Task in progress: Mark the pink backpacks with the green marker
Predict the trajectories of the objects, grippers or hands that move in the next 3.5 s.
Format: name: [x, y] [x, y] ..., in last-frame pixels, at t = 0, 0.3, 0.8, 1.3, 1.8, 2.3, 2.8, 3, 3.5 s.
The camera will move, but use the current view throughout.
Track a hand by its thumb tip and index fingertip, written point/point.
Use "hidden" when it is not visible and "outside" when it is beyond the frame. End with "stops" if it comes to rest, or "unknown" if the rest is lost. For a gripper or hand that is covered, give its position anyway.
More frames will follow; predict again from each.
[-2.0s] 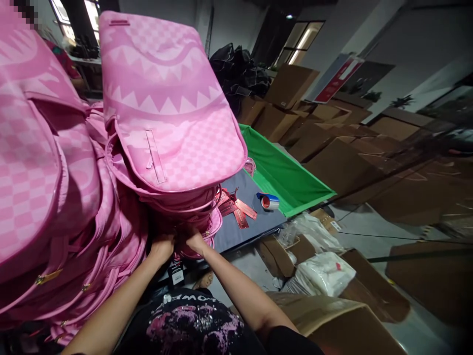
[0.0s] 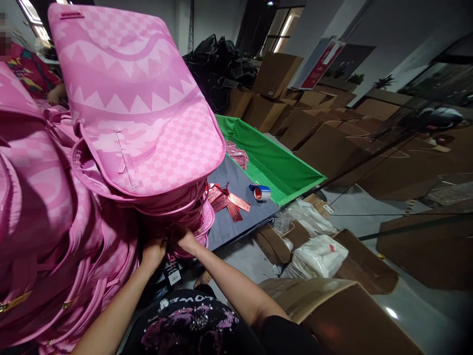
red hang tag: hidden hidden hidden [241, 201] [252, 197] [255, 195] [259, 184] [245, 220] [147, 260]
left hand: [162, 241]/[167, 238] [164, 241]/[168, 239] [164, 243]/[168, 240] [168, 243]/[170, 237] [230, 204]/[230, 202] [233, 185]/[229, 185] [243, 190]/[239, 183] [239, 213]/[241, 213] [148, 252]/[150, 242]

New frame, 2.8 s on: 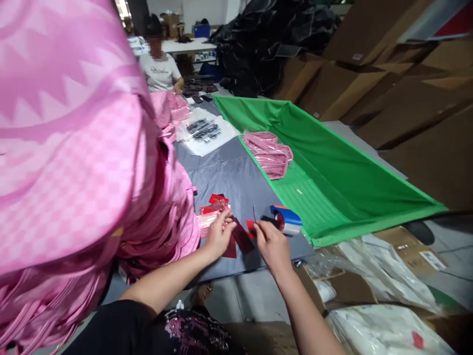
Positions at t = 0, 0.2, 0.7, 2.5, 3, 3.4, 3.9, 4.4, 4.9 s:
red hang tag: [251, 228] [186, 298] [67, 297] hidden [85, 284] [80, 285] hidden hidden hidden
left hand: [232, 224]/[231, 211] [199, 268]/[204, 269] [87, 279]/[98, 266] [119, 253]/[123, 248] [103, 268]/[109, 258] [106, 266]/[113, 262] [111, 259]/[118, 257] [116, 258]/[118, 259] [121, 257]/[122, 255]
right hand: [252, 225]/[247, 224] [195, 276]/[194, 277] [115, 263]/[120, 256] [129, 253]/[129, 254] [124, 250]/[127, 256] [120, 255]/[123, 266] [97, 262]/[114, 260] [114, 250]/[119, 255] [104, 257]/[113, 258]

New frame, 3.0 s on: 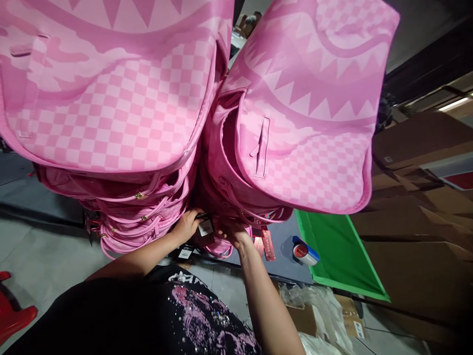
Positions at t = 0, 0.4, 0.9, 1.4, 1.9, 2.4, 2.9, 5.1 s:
left hand: [199, 219]/[205, 214] [206, 219]/[211, 219] [210, 216]/[213, 218] [208, 217]/[206, 218] [208, 217]/[205, 216] [209, 216]/[205, 216] stops
right hand: [219, 215]/[216, 219] [220, 217]/[220, 226] [215, 215]/[218, 219] [213, 210]/[210, 216] [210, 212]/[208, 215] [211, 209]/[211, 210] [213, 210]/[212, 210] unknown

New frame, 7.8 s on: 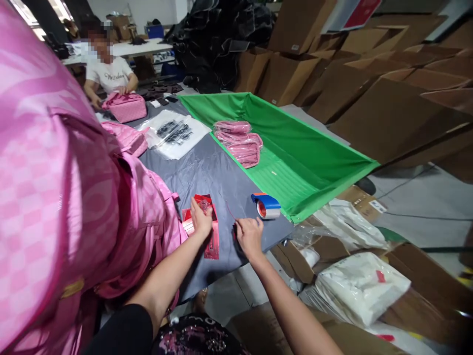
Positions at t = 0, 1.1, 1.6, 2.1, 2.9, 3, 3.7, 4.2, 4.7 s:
red hang tag: [236, 234] hidden hidden [69, 350] [59, 353] [58, 353] hidden hidden hidden
right hand: [239, 224]/[234, 224] [76, 313]/[79, 298] [82, 306]/[88, 289] [89, 321]/[90, 321] [45, 341]/[68, 323] [55, 327]/[69, 315] [50, 325]/[71, 317] [59, 323]/[76, 313] [62, 321]/[78, 311]

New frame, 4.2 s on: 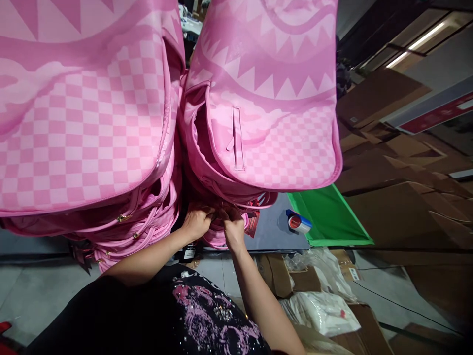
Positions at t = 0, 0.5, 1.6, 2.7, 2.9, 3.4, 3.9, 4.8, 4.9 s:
red hang tag: hidden hidden [201, 224] [200, 230] [200, 229] [214, 233] [216, 232] [207, 230] [205, 231]
left hand: [210, 215]/[217, 215] [214, 214]/[215, 215] [210, 215]/[212, 213] [217, 218]/[216, 220] [220, 219]/[218, 218] [233, 224]/[219, 217] [234, 223]/[222, 219] [227, 221]/[220, 218] [228, 221]/[220, 218]
right hand: [220, 209]/[220, 210] [218, 210]/[220, 210] [220, 212]/[218, 214] [230, 218]/[226, 217] [256, 249]/[248, 243] [231, 253]/[233, 249] [231, 274]/[232, 269] [222, 267]/[224, 261] [230, 264]/[229, 263]

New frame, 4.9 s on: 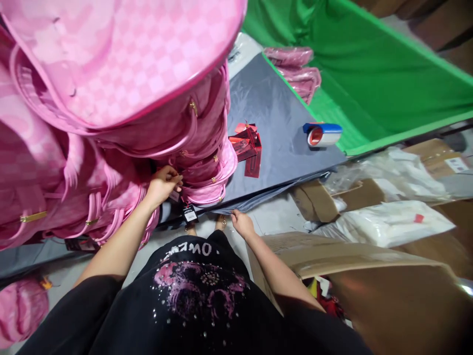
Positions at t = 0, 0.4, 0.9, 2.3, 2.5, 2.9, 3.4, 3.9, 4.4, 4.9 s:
red hang tag: [175, 194] [170, 195] [169, 194] [180, 185] [180, 185] [180, 185] [180, 185] [180, 185] hidden hidden
red hang tag: [253, 163] [253, 163] [253, 163] [252, 166] [251, 169] [250, 174] [266, 164] [245, 185] [167, 177] hidden
right hand: [228, 213]/[228, 212] [185, 182]/[173, 173] [167, 172]/[163, 174] [255, 148]/[257, 147] [255, 140]/[258, 137] [253, 140]/[255, 140] [293, 131]/[285, 137] [233, 169]/[229, 172] [118, 185]/[106, 166] [115, 169]/[117, 157]

